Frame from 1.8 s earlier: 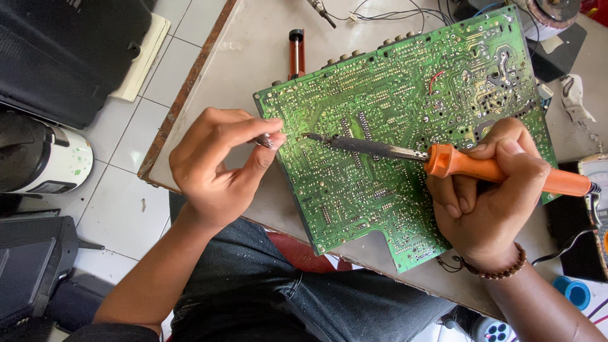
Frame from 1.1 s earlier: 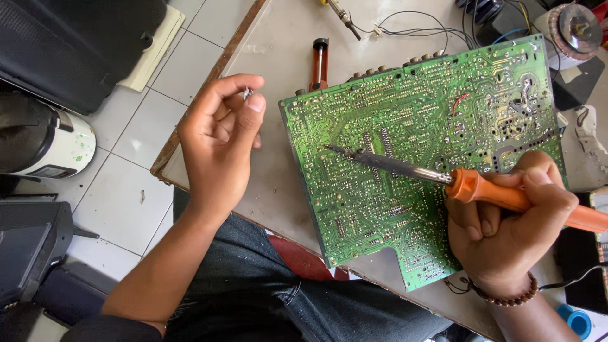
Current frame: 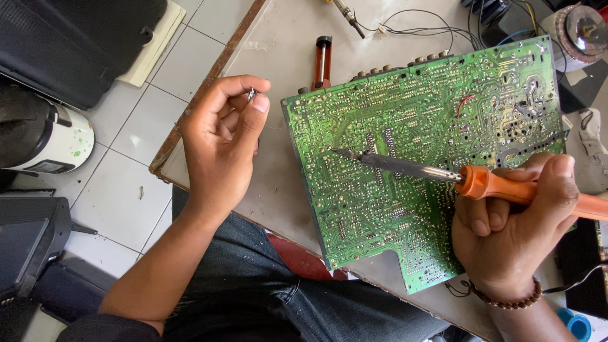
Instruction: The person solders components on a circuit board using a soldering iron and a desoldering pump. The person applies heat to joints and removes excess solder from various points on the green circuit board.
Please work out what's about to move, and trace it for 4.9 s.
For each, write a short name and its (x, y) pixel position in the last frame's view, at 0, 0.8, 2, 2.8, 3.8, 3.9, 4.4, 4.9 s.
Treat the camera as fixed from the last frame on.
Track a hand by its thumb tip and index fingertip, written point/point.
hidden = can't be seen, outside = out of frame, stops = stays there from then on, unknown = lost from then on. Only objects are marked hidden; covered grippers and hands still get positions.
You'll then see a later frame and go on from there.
small coil of solder wire: (252, 95) (251, 95) (252, 95) (253, 95) (240, 84) (242, 86) (245, 85) (251, 82)
left hand: (259, 98)/(267, 89) (260, 98)/(267, 89) (261, 98)/(267, 90) (262, 97)/(268, 89) (237, 101)/(245, 59) (248, 96)/(251, 67) (256, 95)/(249, 70) (262, 96)/(256, 73)
right hand: (566, 168)/(518, 187) (566, 167)/(517, 186) (575, 164)/(523, 183) (571, 164)/(520, 182) (557, 165)/(514, 185) (557, 164)/(515, 184) (551, 162)/(516, 185) (545, 167)/(516, 185)

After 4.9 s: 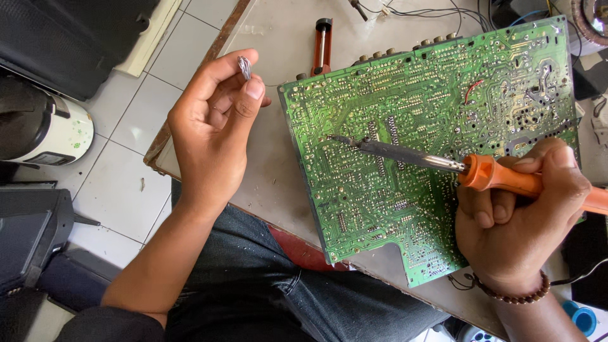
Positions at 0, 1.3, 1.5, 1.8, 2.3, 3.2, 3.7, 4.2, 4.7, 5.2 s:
small coil of solder wire: (244, 68) (249, 77) (249, 76) (251, 77) (251, 77) (251, 77) (251, 77) (243, 75) (286, 122) (304, 124)
left hand: (256, 84)/(250, 59) (258, 90)/(255, 67) (259, 91)/(257, 65) (263, 90)/(258, 67) (260, 91)/(257, 68) (262, 92)/(257, 68) (260, 92)/(258, 67) (254, 90)/(250, 62) (294, 127)/(291, 102) (307, 129)/(303, 109)
right hand: (558, 158)/(525, 177) (576, 151)/(525, 173) (581, 152)/(527, 174) (580, 155)/(524, 175) (582, 153)/(529, 173) (581, 153)/(525, 171) (592, 156)/(531, 166) (588, 154)/(528, 173) (578, 152)/(524, 173) (569, 151)/(523, 175)

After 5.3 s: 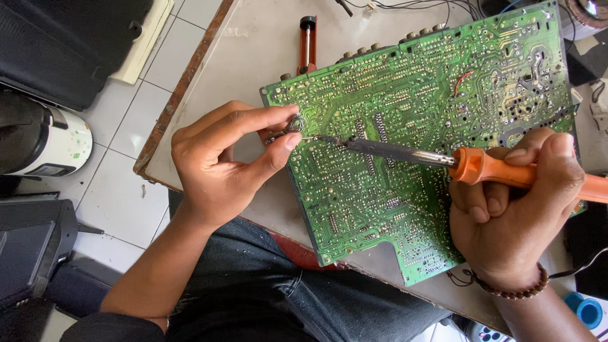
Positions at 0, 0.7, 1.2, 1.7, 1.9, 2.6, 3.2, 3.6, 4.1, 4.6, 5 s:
small coil of solder wire: (292, 125) (294, 126) (295, 126) (294, 126) (295, 126) (294, 123) (295, 124) (298, 125) (302, 127) (306, 128) (295, 125)
left hand: (295, 130)/(290, 111) (296, 130)/(290, 112) (297, 130)/(292, 111) (296, 130)/(292, 113) (296, 130)/(292, 112) (299, 130)/(292, 110) (299, 129)/(294, 110) (302, 132)/(296, 113) (305, 134)/(301, 117) (308, 138)/(301, 120) (299, 131)/(293, 112)
right hand: (562, 142)/(515, 167) (562, 142)/(516, 167) (561, 141)/(517, 166) (562, 142)/(516, 167) (562, 143)/(516, 165) (559, 141)/(517, 167) (554, 140)/(516, 165) (555, 140)/(518, 165) (554, 140)/(517, 169) (552, 141)/(515, 165) (548, 142)/(519, 163)

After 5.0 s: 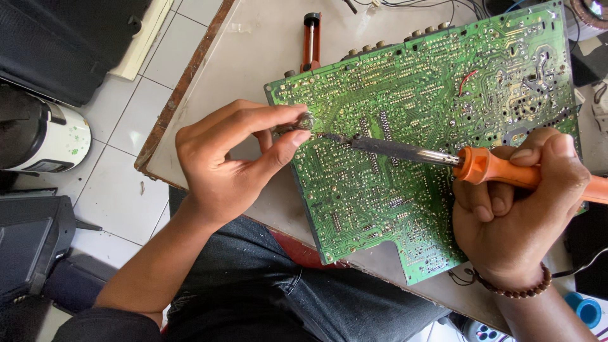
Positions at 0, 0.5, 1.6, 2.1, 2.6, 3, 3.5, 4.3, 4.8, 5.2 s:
small coil of solder wire: (300, 123) (190, 65) hidden hidden hidden hidden (223, 139) stops
red and black desoldering pump: (311, 45) (311, 45) (311, 45) (311, 45) (340, 51) (306, 63) outside hidden hidden outside
left hand: (304, 129)/(298, 111) (194, 82)/(198, 50) (254, 102)/(271, 90) (289, 138)/(279, 104) (276, 132)/(268, 49) (264, 131)/(281, 62) (226, 0)/(245, 6) unknown
right hand: (555, 143)/(524, 164) (553, 146)/(527, 164) (555, 143)/(525, 167) (556, 146)/(527, 166) (553, 142)/(523, 169) (544, 143)/(520, 169) (546, 146)/(515, 169) (550, 137)/(513, 163) stops

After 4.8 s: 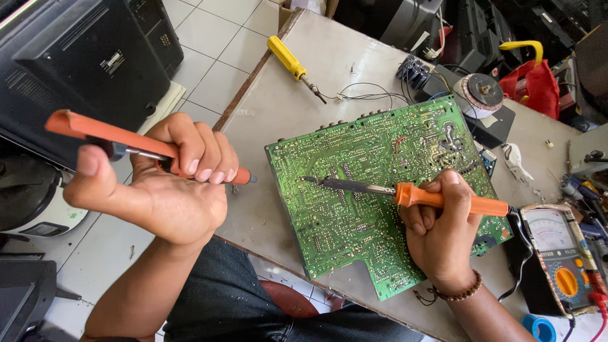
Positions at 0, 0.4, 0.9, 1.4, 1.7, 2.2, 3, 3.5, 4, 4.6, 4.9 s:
orange soldering iron: (408, 195) (408, 196) (410, 199) (409, 197) (410, 199) (411, 199) (420, 197) (418, 193) (436, 164) (421, 152) (418, 157)
red and black desoldering pump: (163, 156) (160, 148) (116, 153) (159, 182) (186, 229) (241, 250) (279, 166) (149, 149) (64, 175) (202, 163) (203, 164)
left hand: (94, 155)/(182, 171) (82, 138)/(166, 159) (54, 136)/(92, 134) (150, 183)/(112, 142) (210, 230)/(117, 219) (269, 240)/(227, 260) (311, 193)/(323, 147) (144, 140)/(144, 127) (97, 161)/(60, 155) (223, 152)/(227, 133) (218, 152)/(227, 136)
right hand: (449, 176)/(432, 196) (449, 176)/(432, 195) (448, 180)/(435, 199) (446, 179)/(435, 198) (449, 183)/(437, 201) (452, 182)/(437, 199) (463, 180)/(445, 199) (477, 178)/(442, 195) (445, 205)/(450, 196) (445, 182)/(441, 177) (437, 190)/(436, 187)

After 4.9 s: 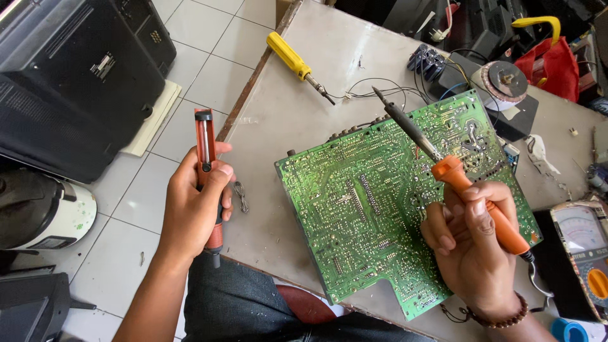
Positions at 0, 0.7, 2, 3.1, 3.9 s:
orange soldering iron: (448, 170) (438, 174) (436, 185) (422, 197) (422, 198)
red and black desoldering pump: (209, 185) (211, 184) (212, 199) (217, 196) (220, 199)
left hand: (224, 171)/(233, 151) (232, 175)/(236, 151) (248, 198)/(229, 197) (249, 192)/(240, 191) (249, 192)/(248, 189)
right hand: (473, 208)/(471, 204) (454, 212)/(451, 205) (479, 221)/(470, 211) (452, 233)/(444, 228) (457, 239)/(445, 231)

